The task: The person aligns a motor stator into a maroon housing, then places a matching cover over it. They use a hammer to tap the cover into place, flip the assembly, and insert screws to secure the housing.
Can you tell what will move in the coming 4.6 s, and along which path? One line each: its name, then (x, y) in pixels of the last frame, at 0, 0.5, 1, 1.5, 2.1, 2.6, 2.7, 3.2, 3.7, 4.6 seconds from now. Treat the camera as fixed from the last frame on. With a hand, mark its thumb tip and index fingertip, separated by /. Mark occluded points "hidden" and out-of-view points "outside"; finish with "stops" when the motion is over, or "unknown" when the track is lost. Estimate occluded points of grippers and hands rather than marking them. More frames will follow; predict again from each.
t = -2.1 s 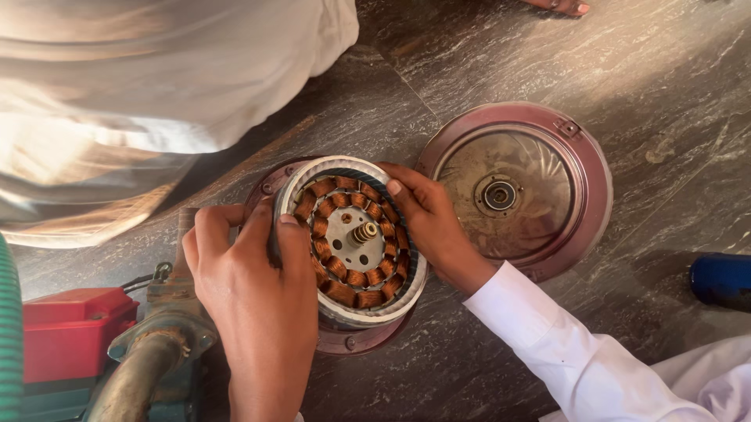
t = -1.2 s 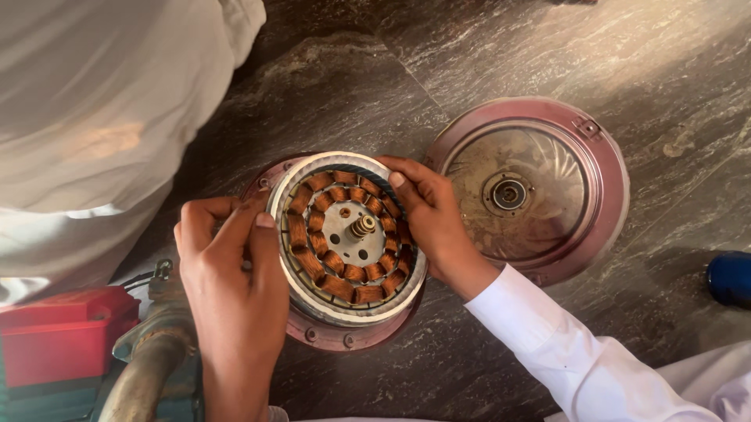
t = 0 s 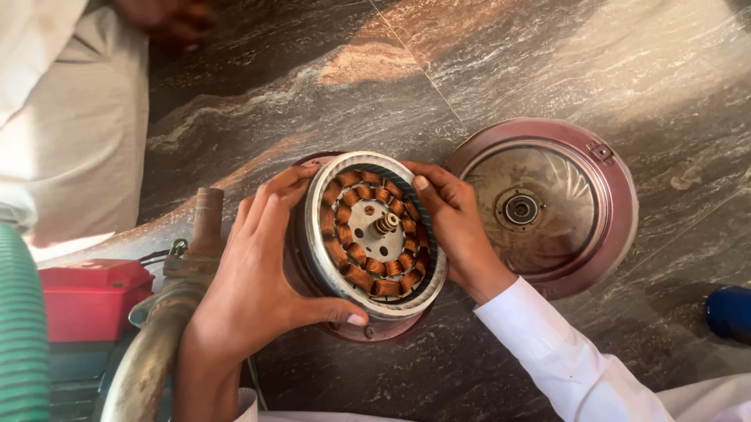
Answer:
copper-wound motor stator with silver ring and maroon housing: (372, 238) (369, 235) (368, 244) (368, 248) (360, 256) (359, 254) (357, 252) (358, 248) (363, 239) (355, 231)
left hand: (365, 319)/(311, 176) (369, 312)/(295, 184) (361, 319)/(296, 180) (356, 330)/(297, 189) (355, 334)/(295, 194) (273, 223)/(273, 175) (273, 218)/(278, 175) (258, 231)/(274, 213) (270, 228)/(285, 211) (297, 202)/(283, 176)
right hand: (414, 175)/(395, 169) (406, 173)/(388, 164) (409, 182)/(391, 169) (405, 190)/(386, 175) (400, 191)/(387, 175) (408, 199)/(396, 176) (406, 203)/(402, 178) (425, 244)/(426, 211) (421, 296)/(428, 218) (396, 301)/(429, 226)

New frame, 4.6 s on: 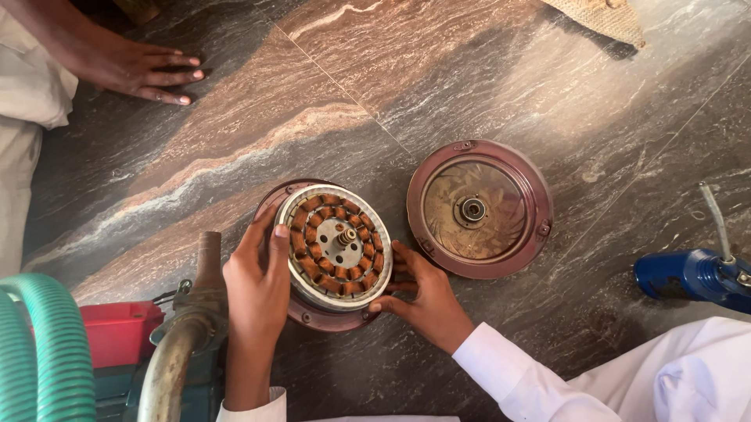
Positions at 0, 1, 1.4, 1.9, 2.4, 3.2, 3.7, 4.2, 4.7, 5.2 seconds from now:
left hand: (280, 227)/(268, 210) (271, 221)/(277, 208) (265, 235)/(276, 208) (262, 239)/(272, 215) (265, 236)/(277, 212) (267, 235)/(277, 215) (261, 244)/(273, 220) (267, 239)/(278, 211) stops
right hand: (371, 307)/(395, 243) (375, 305)/(391, 240) (348, 305)/(376, 198) (300, 295)/(291, 180) (310, 313)/(302, 185) (309, 324)/(292, 196) (305, 322)/(287, 203) (304, 310)/(292, 199) (343, 190)/(328, 181) (319, 206)/(302, 207)

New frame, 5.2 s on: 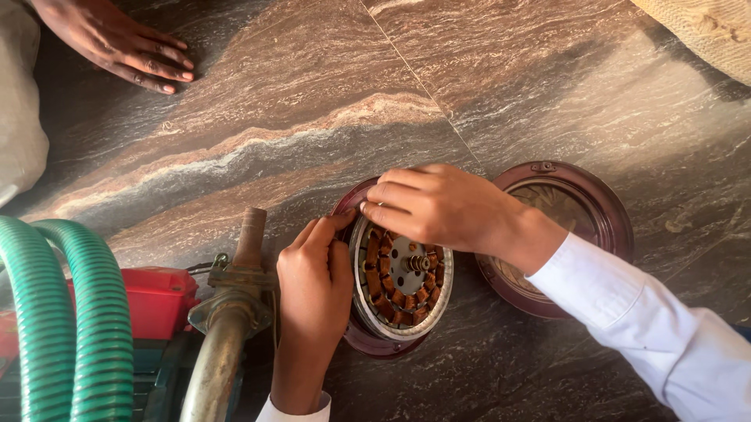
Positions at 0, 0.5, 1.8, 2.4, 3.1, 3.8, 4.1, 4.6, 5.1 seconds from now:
left hand: (333, 238)/(348, 214) (331, 241)/(347, 216) (332, 239)/(349, 205) (338, 240)/(356, 199) (335, 235)/(348, 205) (333, 235)/(342, 194) (332, 235)/(349, 193) (339, 232)/(350, 209) (369, 222)/(348, 212)
right hand: (387, 212)/(370, 211) (378, 212)/(361, 215) (388, 222)/(373, 215) (388, 223)/(377, 213) (385, 220)/(378, 212) (381, 209)/(379, 206) (405, 204)/(386, 190) (422, 205)/(391, 186) (423, 206)/(406, 186)

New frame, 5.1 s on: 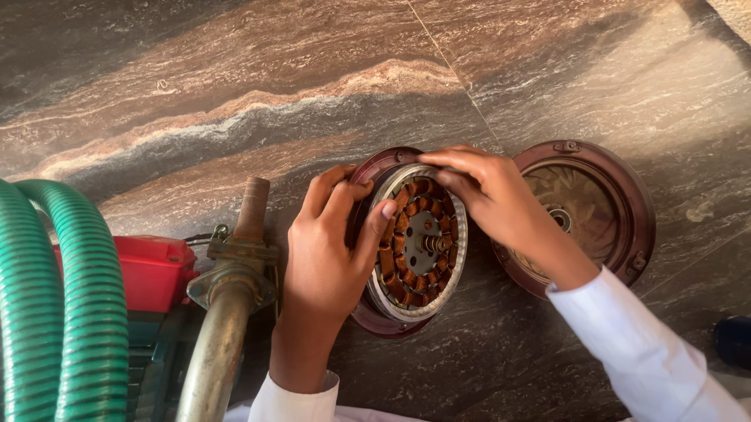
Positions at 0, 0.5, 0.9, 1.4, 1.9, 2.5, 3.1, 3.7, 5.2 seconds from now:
copper-wound motor stator with silver ring and maroon housing: (412, 243) (404, 246) (411, 244) (412, 242) (404, 239) (413, 240) (413, 240) (412, 236) (427, 252)
left hand: (391, 201)/(366, 189) (378, 198)/(362, 187) (367, 193)/(365, 186) (380, 193)/(367, 188) (352, 191)/(340, 155) (396, 216)/(384, 192) (393, 212)/(386, 193) (391, 209)/(384, 193) (391, 232)/(391, 217)
right hand: (439, 184)/(421, 163) (467, 255)/(456, 215) (452, 290)/(450, 241) (447, 291)/(452, 242) (448, 288)/(444, 250) (474, 241)/(472, 204) (512, 162)/(525, 109) (505, 194)/(507, 131) (492, 263)/(464, 264)

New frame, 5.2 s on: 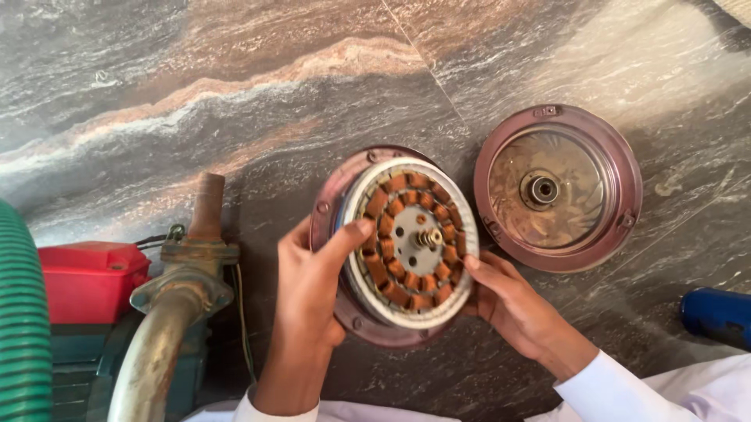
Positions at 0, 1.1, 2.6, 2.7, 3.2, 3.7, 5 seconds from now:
copper-wound motor stator with silver ring and maroon housing: (404, 245) (445, 190) stops
left hand: (363, 227)/(364, 211) (404, 200)/(393, 174) (401, 197)/(381, 167) (402, 193)/(365, 157) (399, 196)/(363, 174) (384, 187)/(361, 169) (380, 174)/(369, 159)
right hand: (471, 253)/(444, 254) (527, 193)/(515, 175) (520, 218)/(524, 163) (520, 217)/(524, 164) (510, 222)/(518, 166) stops

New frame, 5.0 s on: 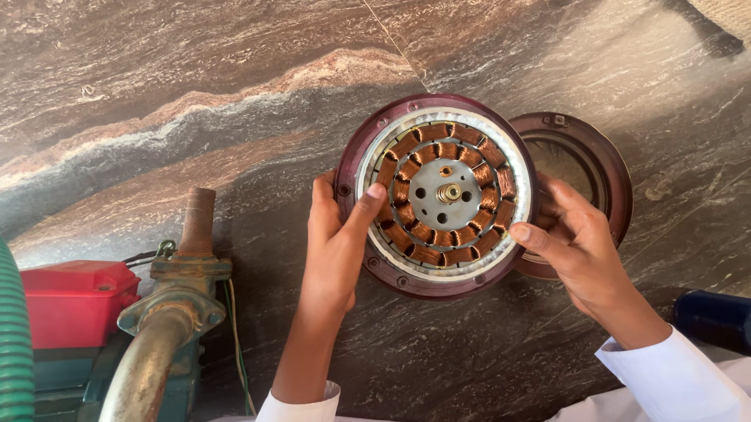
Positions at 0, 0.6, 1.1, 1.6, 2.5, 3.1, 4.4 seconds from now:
copper-wound motor stator with silver ring and maroon housing: (439, 196) (433, 200) (434, 203) (416, 205) (422, 207) (429, 217) (409, 218)
left hand: (378, 184)/(365, 169) (383, 189)/(360, 177) (386, 197)/(376, 181) (385, 206)/(374, 184) (394, 213)/(384, 185) (404, 232)/(389, 187) (330, 202)/(348, 180)
right hand: (514, 228)/(516, 174) (512, 234)/(515, 178) (510, 234)/(511, 177) (491, 239)/(509, 193) (731, 212)/(709, 205) (689, 181)/(685, 191) (520, 281)/(544, 298)

